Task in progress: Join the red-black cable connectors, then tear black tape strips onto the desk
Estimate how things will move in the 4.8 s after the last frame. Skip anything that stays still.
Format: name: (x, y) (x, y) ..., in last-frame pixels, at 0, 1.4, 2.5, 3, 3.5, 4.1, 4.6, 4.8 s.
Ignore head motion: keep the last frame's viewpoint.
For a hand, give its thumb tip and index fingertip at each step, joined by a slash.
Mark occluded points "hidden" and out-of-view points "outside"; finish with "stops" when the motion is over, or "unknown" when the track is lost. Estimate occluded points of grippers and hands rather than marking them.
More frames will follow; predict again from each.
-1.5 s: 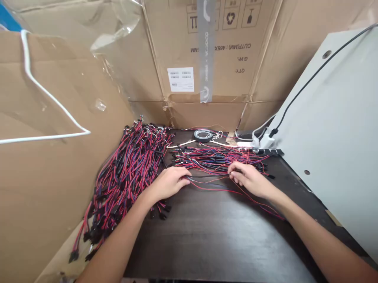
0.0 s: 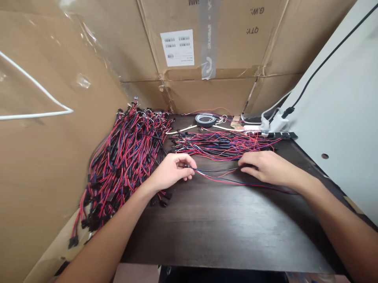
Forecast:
red-black cable with connectors: (230, 178) (219, 178) (233, 189) (225, 184) (234, 193) (238, 191) (238, 187) (228, 177)
left hand: (196, 172)/(195, 170) (204, 174)/(202, 169) (214, 177)/(208, 173) (208, 174)/(207, 172) (219, 178)/(213, 172) (217, 180)/(216, 173) (229, 183)/(225, 179) (230, 183)/(226, 183)
right hand: (243, 168)/(241, 170) (223, 178)/(220, 182) (222, 183)/(221, 182) (229, 193)/(231, 191) (227, 194)/(230, 190) (223, 183)/(229, 182) (218, 179)/(226, 178) (223, 178)/(228, 176)

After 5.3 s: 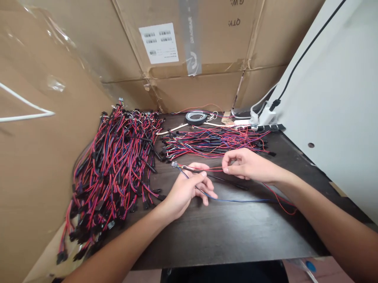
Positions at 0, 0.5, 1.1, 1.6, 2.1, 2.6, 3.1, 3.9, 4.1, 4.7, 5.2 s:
red-black cable with connectors: (221, 172) (225, 171) (225, 179) (224, 187) (220, 185) (225, 193) (233, 190) (219, 176) (211, 173) (217, 190) (227, 192)
left hand: (210, 172)/(208, 168) (202, 167)/(203, 166) (195, 163)/(195, 165) (191, 163)/(191, 156) (193, 165)/(189, 160) (199, 166)/(195, 165) (205, 170)/(209, 175) (183, 159)/(185, 160) (173, 156)/(176, 156) (161, 171)/(159, 167) (177, 178)/(169, 177)
right hand: (221, 172)/(226, 172) (224, 167)/(229, 171) (229, 167)/(226, 167) (220, 186)/(204, 174) (219, 184)/(208, 184) (220, 174)/(213, 171) (218, 162)/(216, 167) (229, 187)/(227, 185) (254, 211)/(247, 200) (295, 198)/(294, 212) (305, 196)/(304, 210)

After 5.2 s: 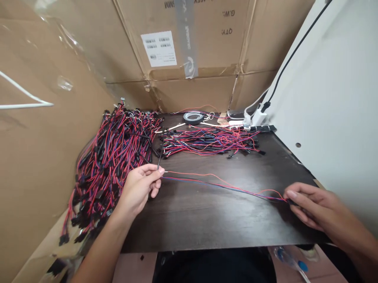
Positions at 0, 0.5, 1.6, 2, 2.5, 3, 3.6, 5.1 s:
red-black cable with connectors: (216, 185) (214, 190) (202, 192) (197, 196) (187, 200) (188, 200) (190, 199) (186, 200)
left hand: (170, 171)/(163, 171) (181, 181)/(173, 187) (249, 201)/(251, 210) (249, 203)/(247, 209) (240, 205)/(240, 209) (247, 206)/(243, 210) (249, 205)/(245, 207) (229, 205)/(232, 207)
right hand: (285, 189)/(286, 203) (276, 191)/(276, 204) (274, 195)/(263, 202) (258, 197)/(258, 208) (249, 202)/(254, 211) (247, 197)/(255, 212) (253, 203)/(254, 206) (251, 203)/(244, 201)

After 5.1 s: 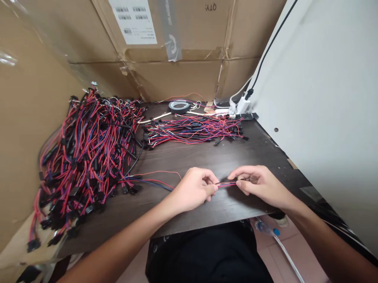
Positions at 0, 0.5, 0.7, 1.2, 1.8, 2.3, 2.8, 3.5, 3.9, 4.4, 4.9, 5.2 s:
red-black cable with connectors: (173, 188) (173, 186) (174, 185) (176, 184) (176, 187) (174, 187) (179, 183) (176, 186) (173, 186) (169, 185) (166, 185) (166, 183)
left hand: (214, 188)/(218, 190) (214, 188)/(219, 190) (216, 188)/(221, 190) (214, 187)/(218, 192) (217, 186)/(220, 192) (217, 189)/(218, 197) (212, 185)/(219, 188) (210, 187)/(214, 194) (209, 187)/(211, 195) (207, 183)/(212, 191) (211, 183)/(216, 187) (212, 184)/(215, 188)
right hand: (235, 184)/(229, 183) (229, 182)/(226, 188) (229, 179)/(229, 189) (227, 184)/(229, 194) (224, 184)/(226, 194) (225, 183)/(222, 189) (226, 183)/(223, 191) (221, 186)/(226, 194) (227, 183)/(234, 192) (233, 178)/(240, 186) (235, 174)/(228, 181) (233, 176)/(239, 188)

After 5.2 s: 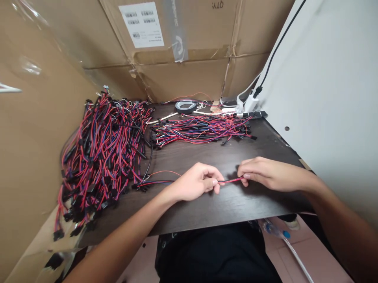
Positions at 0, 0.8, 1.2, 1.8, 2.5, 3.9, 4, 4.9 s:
red-black cable with connectors: (175, 182) (178, 179) (165, 174) (161, 174) (162, 175) (163, 177) stops
small bundle of red, black and blue cables: (201, 129) (201, 129) (201, 129) (201, 129) (201, 129) (201, 129) (201, 129) (195, 138)
left hand: (220, 183)/(223, 187) (215, 179)/(219, 183) (205, 168)/(208, 171) (204, 167)/(205, 169) (203, 173)/(206, 177) (206, 180)/(203, 183) stops
right hand: (241, 175)/(248, 188) (236, 174)/(234, 182) (217, 165)/(215, 176) (205, 166)/(209, 171) (202, 173)/(209, 176) (209, 179)/(210, 187) (216, 159)/(213, 164) (198, 141)/(198, 129)

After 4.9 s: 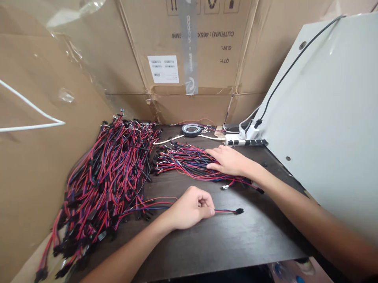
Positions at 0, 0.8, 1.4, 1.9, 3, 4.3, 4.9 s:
red-black cable with connectors: (174, 205) (173, 205) (173, 204) (171, 204) (171, 204) (170, 207) (165, 206)
black tape strip: (236, 142) hidden hidden (230, 145) (231, 147) (212, 203) (208, 190)
left hand: (216, 214)/(212, 217) (214, 215)/(212, 217) (215, 215)/(212, 217) (214, 216)/(213, 219) (215, 213)/(212, 215) (214, 206)/(209, 211) (211, 196)/(205, 203)
right hand: (206, 167)/(205, 154) (232, 143)/(223, 143) (231, 143)/(225, 146) (233, 141)/(229, 144) (233, 144)/(235, 143) (215, 203)/(213, 203) (210, 193)/(215, 191)

